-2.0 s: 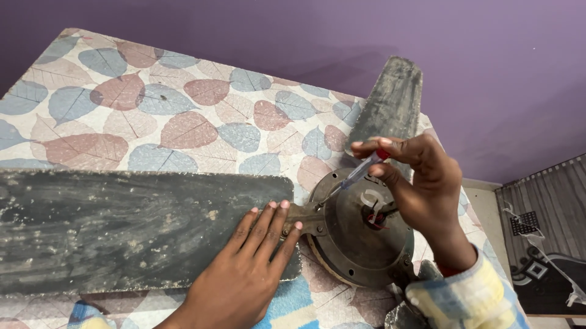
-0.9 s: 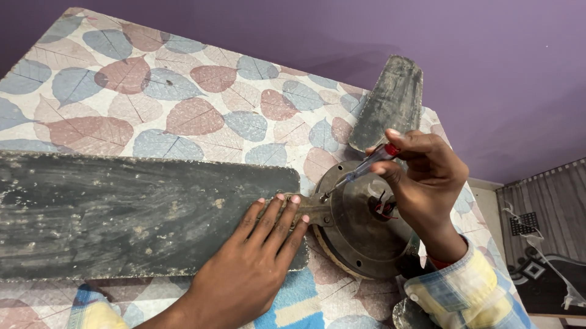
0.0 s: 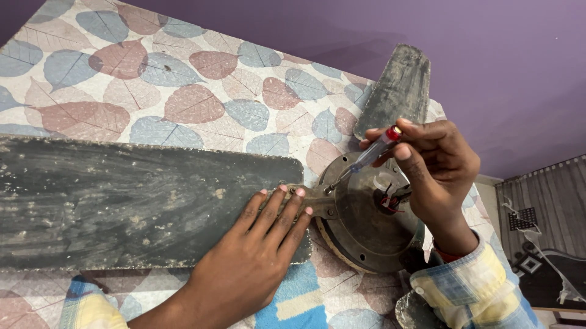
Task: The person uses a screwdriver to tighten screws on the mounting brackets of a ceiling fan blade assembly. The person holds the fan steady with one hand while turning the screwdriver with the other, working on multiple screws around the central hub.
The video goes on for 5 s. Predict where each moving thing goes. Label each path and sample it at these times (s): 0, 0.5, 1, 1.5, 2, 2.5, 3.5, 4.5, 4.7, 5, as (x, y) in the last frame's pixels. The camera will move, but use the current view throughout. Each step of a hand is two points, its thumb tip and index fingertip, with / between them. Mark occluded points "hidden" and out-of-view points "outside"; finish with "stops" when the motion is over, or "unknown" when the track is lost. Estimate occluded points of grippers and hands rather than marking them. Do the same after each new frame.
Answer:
clear screwdriver with red cap: (366, 158) (372, 163) (377, 164) (379, 165) (370, 156) (366, 155) (370, 159) (378, 167) (377, 167) (372, 163)
left hand: (281, 257)/(300, 211) (280, 256)/(302, 210) (283, 253)/(303, 208) (289, 252)/(303, 210) (290, 250)/(301, 208) (291, 252)/(302, 209) (291, 254)/(302, 210) (286, 253)/(303, 209) (285, 253)/(302, 209) (281, 257)/(304, 209)
right hand: (402, 148)/(404, 131) (405, 160)/(397, 133) (400, 159)/(414, 136) (400, 155)/(424, 144) (393, 148)/(405, 136) (381, 153)/(395, 119) (395, 161)/(412, 142) (410, 153)/(417, 142) (404, 162)/(423, 149) (413, 155)/(410, 143)

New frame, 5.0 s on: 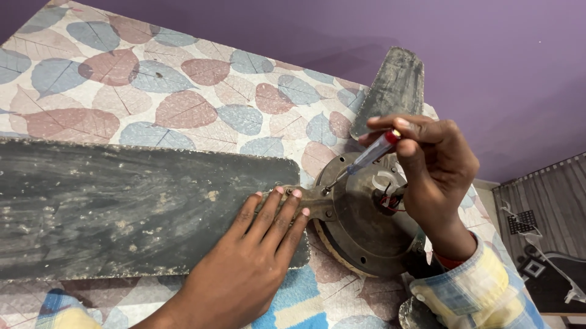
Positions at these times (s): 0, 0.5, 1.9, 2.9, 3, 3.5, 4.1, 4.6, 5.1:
clear screwdriver with red cap: (366, 158) (370, 161) (373, 163) (370, 165) (366, 161) (373, 168) (372, 168) (370, 163) (366, 165)
right hand: (407, 147)/(403, 137) (401, 154)/(403, 132) (399, 149)/(419, 143) (389, 153)/(408, 126) (394, 156)/(396, 128) (390, 157)/(420, 138) (397, 147)/(428, 142) (405, 145)/(414, 141) (399, 158)/(397, 131)

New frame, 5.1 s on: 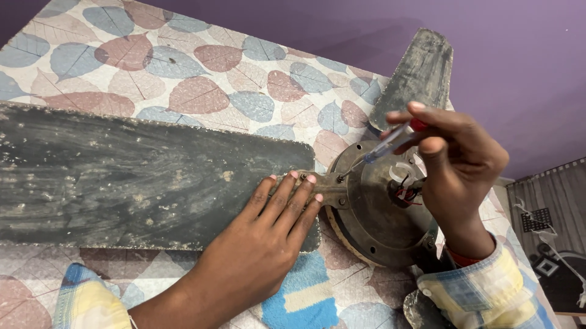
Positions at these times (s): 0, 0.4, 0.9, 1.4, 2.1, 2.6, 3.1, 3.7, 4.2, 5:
right hand: (421, 141)/(418, 114) (416, 133)/(446, 123) (418, 129)/(421, 113) (404, 135)/(424, 114) (413, 132)/(431, 123) (408, 135)/(413, 112) (407, 136)/(432, 125) (405, 133)/(423, 113) (410, 132)/(434, 113) (409, 130)/(419, 103)

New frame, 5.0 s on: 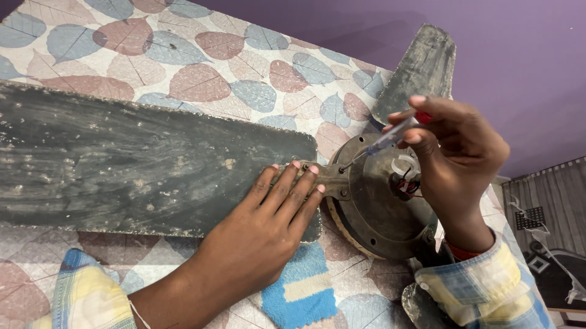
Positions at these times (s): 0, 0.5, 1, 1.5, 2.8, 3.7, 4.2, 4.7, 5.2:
clear screwdriver with red cap: (386, 142) (388, 143) (386, 139) (378, 136) (383, 142) (376, 138) (385, 138) (376, 135) (375, 133)
right hand: (413, 122)/(423, 96) (416, 130)/(428, 120) (409, 124)/(421, 110) (389, 134)/(389, 93) (376, 140)/(396, 130) (394, 134)/(387, 92) (384, 139)/(406, 120) (385, 135)/(389, 103) (386, 130)/(387, 100)

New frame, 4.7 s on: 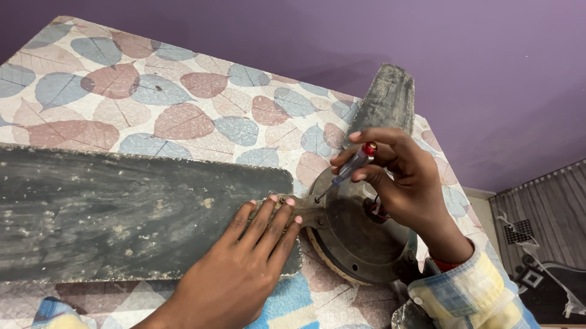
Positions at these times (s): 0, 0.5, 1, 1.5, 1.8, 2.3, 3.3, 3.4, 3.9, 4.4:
clear screwdriver with red cap: (349, 169) (348, 167) (349, 171) (354, 170) (350, 168) (342, 168) (353, 222) (341, 240) (357, 266) (357, 253)
left hand: (271, 265)/(289, 219) (269, 265)/(289, 221) (270, 267)/(293, 219) (268, 270)/(295, 217) (268, 270)/(293, 217) (279, 269)/(293, 213) (300, 327)/(296, 261) (298, 324)/(292, 263) (284, 316)/(287, 264) (289, 316)/(289, 263)
right hand: (357, 169)/(357, 140) (358, 163)/(355, 138) (372, 165)/(365, 144) (372, 163)/(371, 143) (350, 167)/(365, 140) (335, 167)/(349, 122) (351, 223)/(379, 200) (342, 241)/(364, 221) (358, 270)/(387, 247) (360, 259)/(385, 228)

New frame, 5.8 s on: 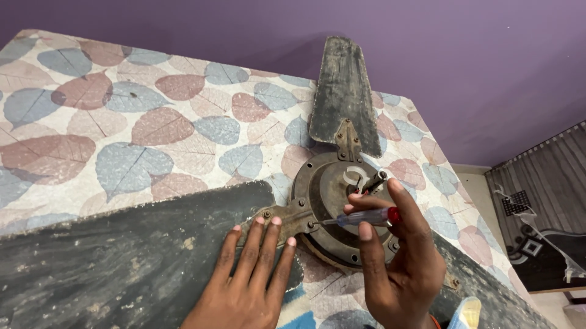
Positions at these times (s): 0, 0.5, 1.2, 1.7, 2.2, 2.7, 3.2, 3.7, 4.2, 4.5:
clear screwdriver with red cap: (357, 218) (353, 221) (350, 223) (347, 220) (344, 222) (343, 221) (343, 219) (350, 212) stops
left hand: (295, 295)/(285, 243) (293, 290)/(286, 243) (285, 280)/(287, 239) (284, 283)/(286, 241) (284, 287)/(284, 241) (282, 285)/(284, 239) (282, 284)/(285, 238) (284, 285)/(286, 240) (290, 280)/(286, 238) (285, 284)/(285, 241)
right hand: (368, 224)/(392, 182) (371, 229)/(385, 185) (358, 231)/(378, 203) (337, 225)/(372, 201) (327, 224)/(371, 203) (324, 225)/(367, 201) (318, 222)/(371, 195) (329, 219)/(383, 186) (324, 218)/(382, 186) (332, 218)/(385, 185)

